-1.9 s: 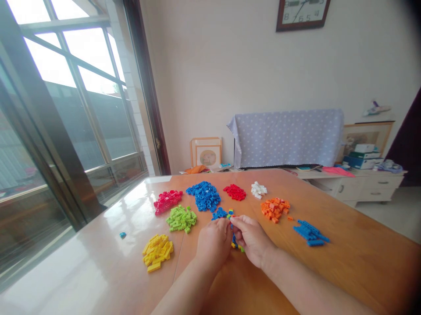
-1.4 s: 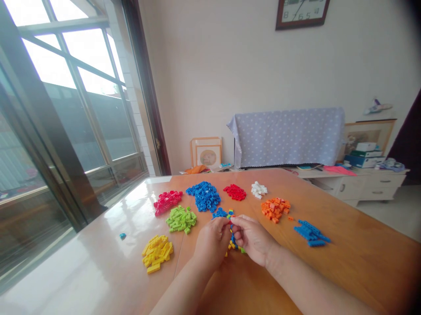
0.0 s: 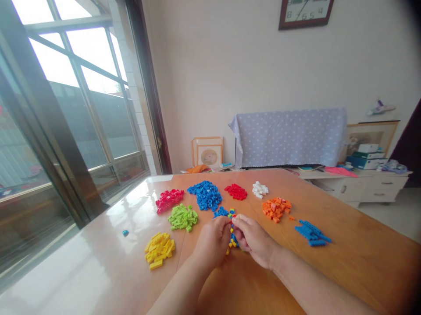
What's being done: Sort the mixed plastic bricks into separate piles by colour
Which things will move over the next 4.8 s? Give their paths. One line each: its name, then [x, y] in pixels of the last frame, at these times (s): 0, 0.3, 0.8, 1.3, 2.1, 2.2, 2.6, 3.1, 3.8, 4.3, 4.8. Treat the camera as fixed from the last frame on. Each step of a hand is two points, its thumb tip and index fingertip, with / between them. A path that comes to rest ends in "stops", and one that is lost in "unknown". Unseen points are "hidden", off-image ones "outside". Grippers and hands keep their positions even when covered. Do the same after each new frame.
small red brick: [233, 220] [232, 220] [231, 221] [240, 212] hidden hidden hidden hidden hidden hidden hidden
small blue brick: hidden hidden hidden hidden hidden hidden hidden hidden hidden [229, 222] [216, 205]
left hand: [230, 226]/[235, 232] [232, 225]/[235, 235] [228, 225]/[233, 229] [212, 220]/[215, 217] [207, 219]/[211, 218] [207, 220]/[211, 218] [206, 220]/[210, 217] [207, 222]/[210, 219] [212, 224]/[215, 220] [208, 221]/[211, 216] [207, 218]/[205, 213]
right hand: [234, 220]/[238, 229] [233, 218]/[237, 231] [235, 215]/[235, 226] [243, 216]/[245, 213] [241, 190]/[242, 191] [242, 189]/[242, 190] [246, 197]/[247, 195] [249, 218]/[245, 216] [240, 239]/[237, 236] [232, 225]/[233, 224] [217, 205]/[221, 206]

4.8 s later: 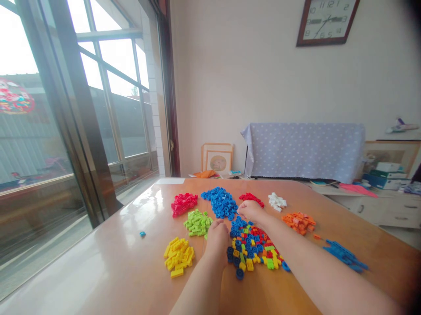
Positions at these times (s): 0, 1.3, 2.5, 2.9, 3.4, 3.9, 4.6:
left hand: [229, 226]/[225, 220] [236, 228]/[233, 223] [219, 236]/[222, 235] [214, 230]/[217, 228] [238, 234]/[241, 234] [228, 229]/[230, 236] [235, 245]/[239, 242]
right hand: [237, 214]/[242, 214] [250, 233]/[249, 234] [250, 225]/[247, 226] [255, 220]/[252, 225] [256, 219]/[255, 226] [257, 219]/[255, 224] [260, 237]/[255, 237]

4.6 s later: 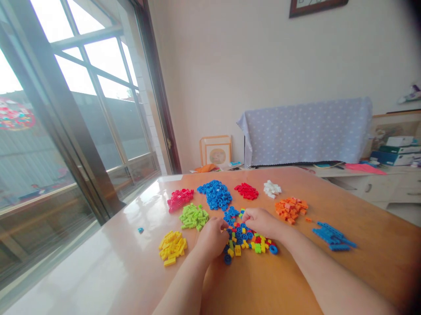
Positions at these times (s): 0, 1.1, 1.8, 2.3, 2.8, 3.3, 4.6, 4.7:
small blue brick: hidden hidden [228, 221] [228, 211] [218, 194] hidden hidden hidden
left hand: [223, 234]/[228, 231] [225, 235]/[227, 231] [226, 228]/[226, 223] [219, 224]/[222, 220] [218, 221]/[220, 218] [218, 221]/[219, 218] [224, 227]/[228, 224] [224, 227]/[228, 223]
right hand: [249, 225]/[245, 225] [248, 231]/[244, 229] [232, 224]/[229, 227] [232, 213]/[231, 213] [218, 191]/[219, 191] [232, 199]/[231, 197] [248, 225]/[240, 223] [250, 221]/[244, 220]

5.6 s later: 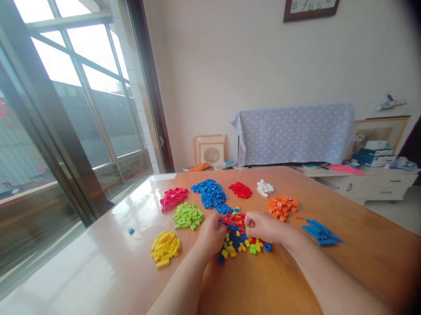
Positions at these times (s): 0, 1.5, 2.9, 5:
left hand: [221, 228]/[225, 224] [193, 210]/[188, 209] [228, 236]/[235, 233] unknown
right hand: [251, 234]/[248, 229] [243, 211]/[243, 215] [261, 237]/[258, 232] [244, 221]/[240, 214]

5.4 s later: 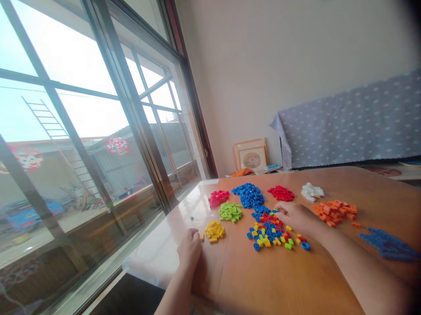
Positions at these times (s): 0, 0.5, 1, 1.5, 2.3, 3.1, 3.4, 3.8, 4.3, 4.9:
pile of mixed-colour bricks: [272, 232] [272, 232] [272, 232] [272, 232] [272, 232] [272, 232] [272, 232] [272, 232] [276, 233] [288, 244]
left hand: [197, 234]/[198, 233] [198, 232]/[197, 230] [227, 228]/[227, 223] [251, 217]/[256, 216] [268, 208]/[266, 206] [266, 202]/[268, 202] [266, 203]/[270, 205] [276, 213]/[279, 213] [284, 211]/[290, 211] [295, 232]/[303, 230]
right hand: [277, 215]/[276, 213] [282, 212]/[279, 212] [292, 219]/[289, 220] [295, 221]/[292, 223] [294, 216]/[291, 217] [292, 215]/[290, 216] [292, 215]/[290, 217] [293, 214]/[290, 215] [299, 218]/[293, 214] [294, 227]/[291, 225]

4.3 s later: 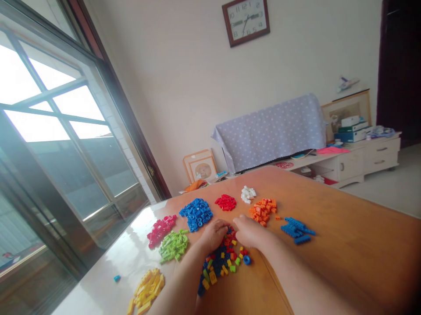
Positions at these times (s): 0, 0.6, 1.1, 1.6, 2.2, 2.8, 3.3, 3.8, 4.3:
pile of mixed-colour bricks: [224, 258] [235, 269] [226, 267] [228, 268] [230, 269] [232, 272] stops
left hand: [227, 229]/[233, 226] [236, 256]/[243, 249] [206, 245]/[212, 242] [207, 242]/[212, 236] [204, 237]/[211, 232] [197, 233]/[208, 231] [209, 251]/[214, 246] [211, 246]/[213, 240] [205, 244]/[205, 241]
right hand: [240, 232]/[236, 228] [238, 244]/[236, 242] [238, 241]/[236, 244] [234, 236]/[224, 230] [227, 235]/[219, 229] [230, 235]/[226, 236] [223, 245]/[228, 245] [217, 238]/[217, 240] [212, 242]/[211, 240]

